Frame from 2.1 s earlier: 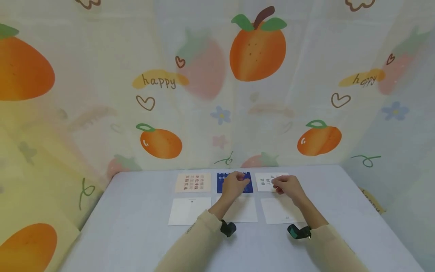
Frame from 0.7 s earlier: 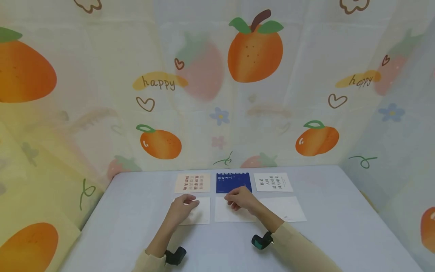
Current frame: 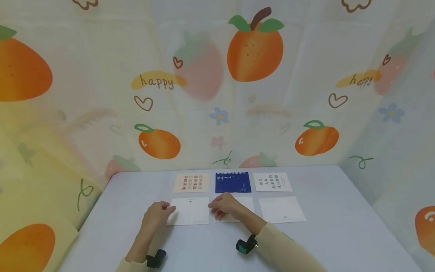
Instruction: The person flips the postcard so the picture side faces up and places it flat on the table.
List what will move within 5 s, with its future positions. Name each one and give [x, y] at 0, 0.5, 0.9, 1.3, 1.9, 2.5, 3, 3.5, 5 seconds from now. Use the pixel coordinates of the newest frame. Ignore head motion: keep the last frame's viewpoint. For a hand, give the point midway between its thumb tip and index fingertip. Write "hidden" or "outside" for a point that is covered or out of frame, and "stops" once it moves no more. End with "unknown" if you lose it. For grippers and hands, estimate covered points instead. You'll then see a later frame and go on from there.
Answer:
blue postcard with large white characters and white back: [188, 211] [188, 211] [188, 211] [189, 210] [188, 210] [187, 210] [188, 207] [186, 204] [189, 199]
right hand: [205, 207] [202, 209] [201, 211] [202, 209] [203, 211] [204, 209] [204, 204] [204, 201] [206, 194]

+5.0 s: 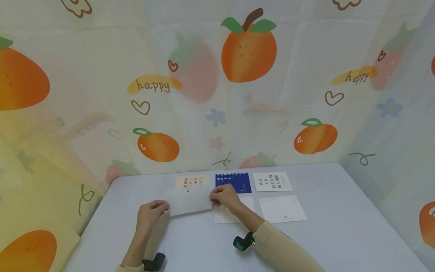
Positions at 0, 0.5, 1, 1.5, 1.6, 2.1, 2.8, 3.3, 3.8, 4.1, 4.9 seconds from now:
blue postcard with large white characters and white back: [189, 201] [188, 199] [187, 197] [188, 197] [188, 197] [188, 200] [188, 204] [188, 208] [187, 210] stops
left hand: [163, 203] [163, 202] [162, 201] [161, 200] [162, 201] [163, 201] [162, 205] [164, 209] [164, 212] stops
right hand: [206, 196] [206, 194] [206, 192] [205, 191] [206, 192] [206, 195] [205, 198] [204, 202] [203, 206] stops

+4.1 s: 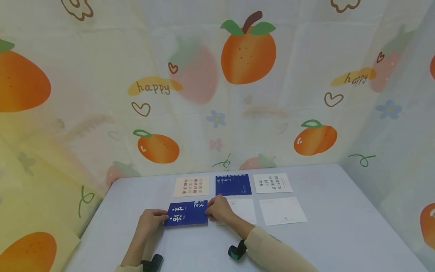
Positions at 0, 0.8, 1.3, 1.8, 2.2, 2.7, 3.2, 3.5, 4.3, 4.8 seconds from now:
left hand: [163, 215] [162, 215] [172, 210] [192, 209] [203, 209] [210, 212] [212, 212] [212, 212] [211, 209] [211, 207]
right hand: [203, 210] [204, 209] [215, 204] [232, 201] [245, 204] [249, 207] stops

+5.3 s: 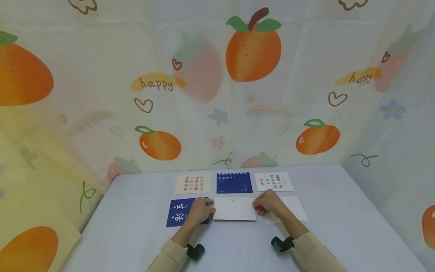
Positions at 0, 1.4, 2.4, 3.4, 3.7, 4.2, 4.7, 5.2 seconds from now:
red postcard with white back: [235, 209] [235, 203] [235, 198] [234, 196] [234, 196] [233, 198] stops
left hand: [210, 206] [211, 201] [210, 199] stops
right hand: [249, 205] [251, 198] [252, 193] [253, 189] [252, 191] [250, 194] stops

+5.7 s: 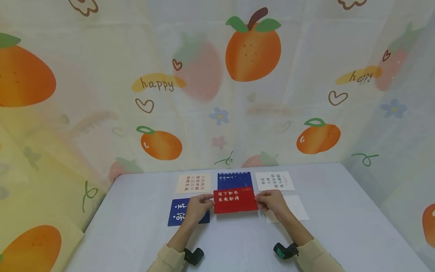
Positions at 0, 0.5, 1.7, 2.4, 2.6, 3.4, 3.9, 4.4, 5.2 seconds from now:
left hand: [210, 199] [212, 202] [213, 208] [216, 205] [220, 204] [251, 208] [261, 212] [265, 212] [260, 207]
right hand: [252, 198] [252, 202] [251, 208] [251, 206] [253, 203] [279, 201] [296, 203] [297, 205] [298, 207]

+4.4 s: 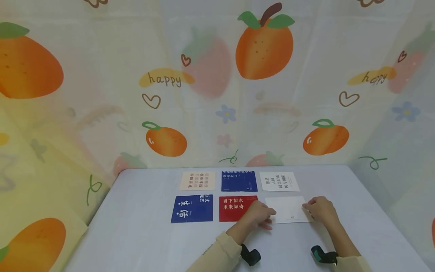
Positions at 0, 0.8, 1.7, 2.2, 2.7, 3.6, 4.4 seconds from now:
postcard with plain white back: [290, 209] [288, 207] [289, 207] [289, 210] [288, 206] [287, 201] [288, 198]
left hand: [270, 213] [265, 208] [264, 207] [264, 212] [262, 205] [262, 199] [262, 196]
right hand: [302, 206] [303, 208] [303, 209] [304, 209] [304, 203] [304, 197] [305, 194]

